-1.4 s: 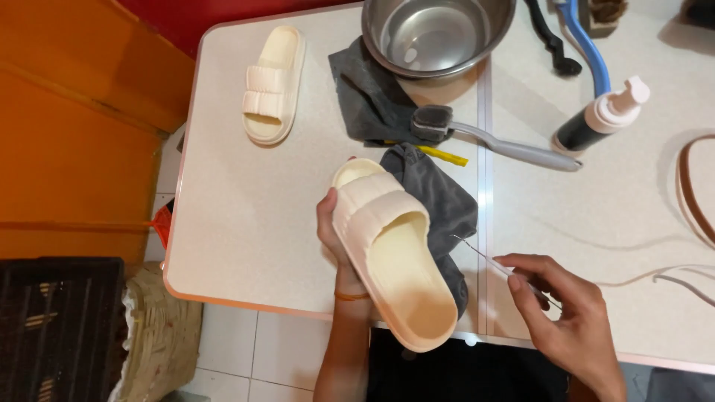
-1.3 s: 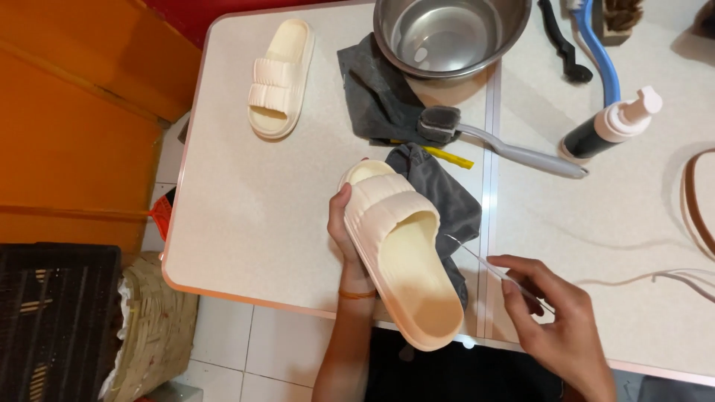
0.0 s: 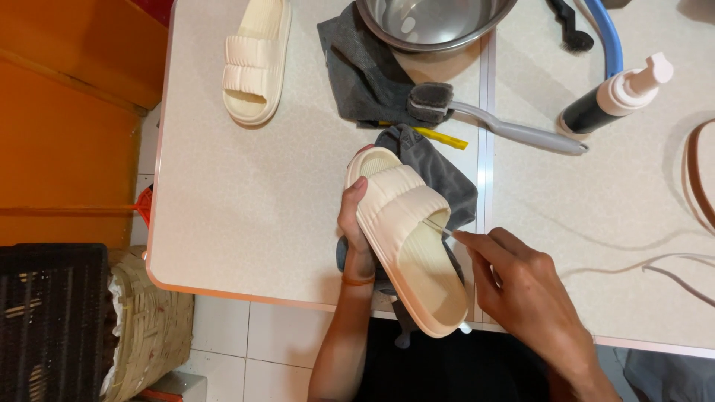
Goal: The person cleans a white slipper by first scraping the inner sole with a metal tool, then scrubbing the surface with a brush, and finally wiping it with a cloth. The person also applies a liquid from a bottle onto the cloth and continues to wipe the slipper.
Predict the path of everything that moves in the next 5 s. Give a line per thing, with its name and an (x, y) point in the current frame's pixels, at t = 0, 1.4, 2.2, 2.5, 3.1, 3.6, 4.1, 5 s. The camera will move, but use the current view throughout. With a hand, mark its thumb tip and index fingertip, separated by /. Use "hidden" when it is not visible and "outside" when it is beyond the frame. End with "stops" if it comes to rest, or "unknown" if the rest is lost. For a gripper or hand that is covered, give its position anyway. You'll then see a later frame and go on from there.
cream white slipper: (407, 240) (410, 242) (410, 241) (410, 239) (409, 238) (411, 239) (408, 235) (383, 254)
thin metal scraping pick: (475, 248) (465, 243) (471, 249) (475, 243) (458, 233) (461, 246) (463, 246) (571, 281)
left hand: (360, 186)/(367, 169) (365, 184)/(374, 151) (356, 162)/(376, 149) (359, 163)/(378, 149) (363, 160)/(383, 148) (369, 178)/(378, 151) (361, 163)/(376, 147) (379, 182)/(410, 163)
right hand: (476, 257)/(454, 233) (472, 251)/(451, 229) (477, 251)/(458, 240) (483, 245)/(463, 234) (461, 235)/(445, 225) (465, 256)/(450, 229) (469, 249)/(451, 238) (561, 283)/(560, 266)

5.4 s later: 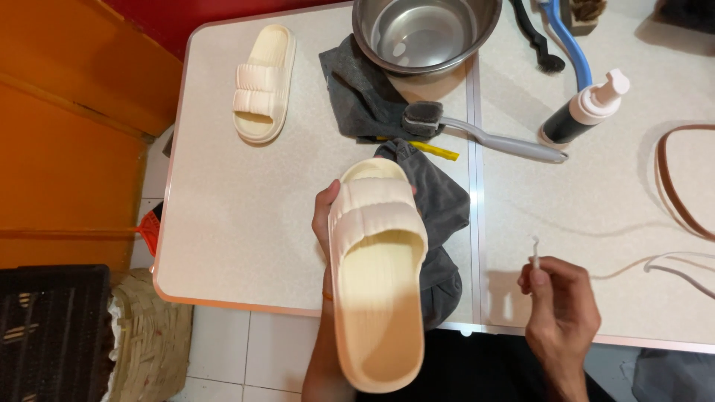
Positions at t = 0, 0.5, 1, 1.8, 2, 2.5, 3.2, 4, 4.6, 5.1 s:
cream white slipper: (378, 270) (362, 346) (371, 365) (376, 367) (376, 366) (376, 355) stops
thin metal scraping pick: (537, 270) (505, 304) (514, 291) (513, 295) (515, 294) (518, 288) stops
left hand: (360, 231)/(416, 202) (362, 311)/(434, 246) (385, 325)/(441, 253) (386, 325)/(445, 262) (383, 321)/(442, 259) (382, 307)/(443, 253) (380, 287)/(442, 245) (384, 290)/(446, 245) stops
right hand: (537, 273)/(537, 264) (495, 297)/(494, 292) (499, 294)/(487, 286) (493, 294)/(482, 289) (496, 296)/(484, 288) (499, 289)/(487, 281) (500, 283)/(486, 277) stops

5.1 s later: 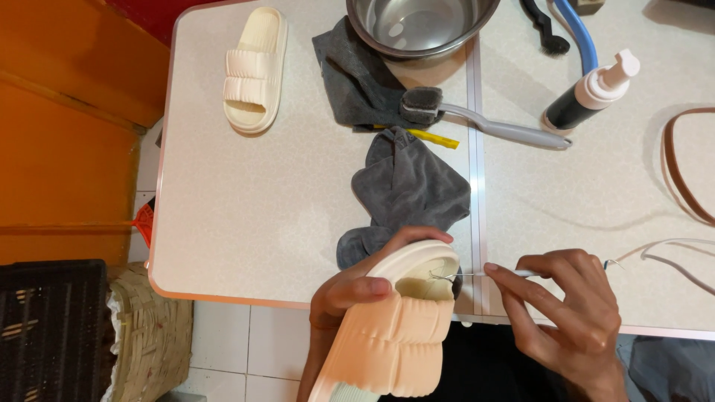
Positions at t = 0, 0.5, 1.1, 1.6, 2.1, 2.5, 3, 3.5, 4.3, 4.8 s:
cream white slipper: (382, 348) (384, 350) (386, 350) (384, 348) (384, 346) (385, 348) (344, 283) (365, 278) (359, 282) (371, 291)
thin metal scraping pick: (524, 272) (528, 274) (527, 275) (523, 277) (536, 273) (538, 274) (541, 265) (532, 264) (516, 228) (512, 215)
left hand: (389, 289)/(448, 240) (389, 288)/(448, 240) (393, 289)/(449, 241) (393, 289)/(449, 241) (395, 301)/(422, 249) (394, 290)/(450, 241) (321, 204)/(387, 183) (325, 190)/(398, 194) (294, 390)/(355, 333) unknown
right hand: (506, 273)/(491, 270) (508, 275)/(492, 271) (508, 275)/(493, 272) (506, 278)/(490, 273) (519, 273)/(502, 267) (520, 273)/(503, 268) (520, 263)/(515, 261) (526, 263)/(520, 257) (504, 228)/(500, 218) (560, 173)/(562, 163)

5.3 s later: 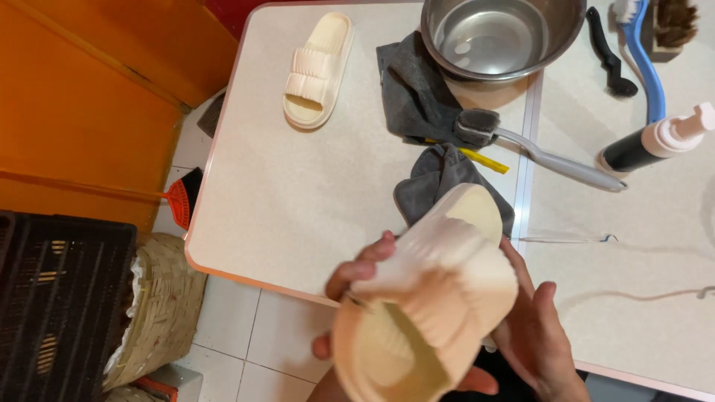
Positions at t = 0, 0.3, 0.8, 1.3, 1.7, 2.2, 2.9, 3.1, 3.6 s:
cream white slipper: (430, 296) (500, 294) (459, 254) (439, 235) (434, 218) (438, 217) (438, 212) (422, 209) (395, 199)
black and white pump bottle: (654, 142) (654, 142) (654, 142) (654, 138) (599, 265) (534, 292) (546, 293) (667, 180) (700, 139)
left hand: outside/(315, 375) (428, 344)/(420, 302) (451, 323)/(440, 278) (443, 249)/(441, 202) (433, 231)/(447, 197) (444, 234)/(412, 181) (444, 234)/(414, 183) (419, 234)/(417, 192) (382, 207)/(414, 186)
right hand: (549, 290)/(494, 236) (521, 228)/(491, 204) (520, 192)/(508, 167) (606, 133)/outside (556, 260)/(649, 253) (500, 294)/(518, 262) (519, 289)/(545, 262) (638, 185)/outside (560, 156)/(590, 136)

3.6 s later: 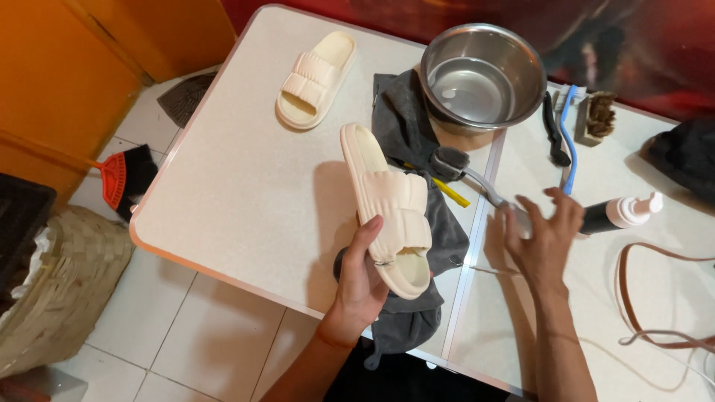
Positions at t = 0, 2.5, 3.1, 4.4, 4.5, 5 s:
cream white slipper: (388, 212) (377, 201) (360, 196) (365, 193) (367, 189) (404, 184)
gray long-handled brush: (493, 197) (439, 279) (425, 272) (430, 261) (443, 271) (461, 284)
left hand: (379, 215)/(403, 205) (393, 246)/(378, 237) (377, 240)/(356, 238) (378, 241)/(367, 229) (382, 238)/(365, 224) (401, 203)/(392, 161)
right hand: (517, 207)/(542, 195) (493, 353)/(458, 282) (476, 348)/(441, 280) (449, 310)/(441, 261) (449, 305)/(455, 265) (461, 304)/(468, 297)

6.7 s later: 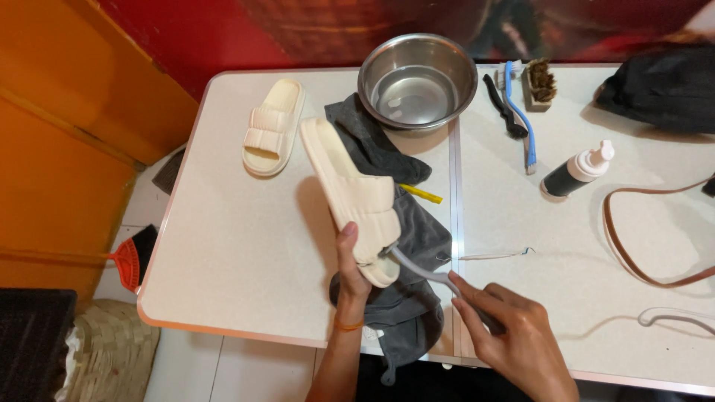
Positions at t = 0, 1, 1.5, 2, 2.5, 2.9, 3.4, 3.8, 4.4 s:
cream white slipper: (352, 201) (339, 203) (362, 206) (328, 201) (366, 210) (349, 205) (311, 199) stops
gray long-handled brush: (441, 278) (442, 284) (436, 259) (431, 279) (443, 264) (436, 268) (422, 282) (422, 279) (417, 280)
left hand: (348, 225)/(355, 198) (350, 229)/(338, 188) (375, 240)/(356, 210) (344, 233)/(344, 200) (366, 239)/(350, 194) (349, 237)/(340, 194) (328, 233)/(331, 198) (338, 245)/(315, 217) (329, 237)/(327, 198)
right hand: (454, 301)/(447, 270) (453, 304)/(448, 271) (448, 289)/(443, 260) (446, 301)/(440, 269) (452, 296)/(449, 265) (445, 298)/(442, 267) (437, 305)/(432, 271) (434, 301)/(429, 270) (436, 308)/(421, 269)

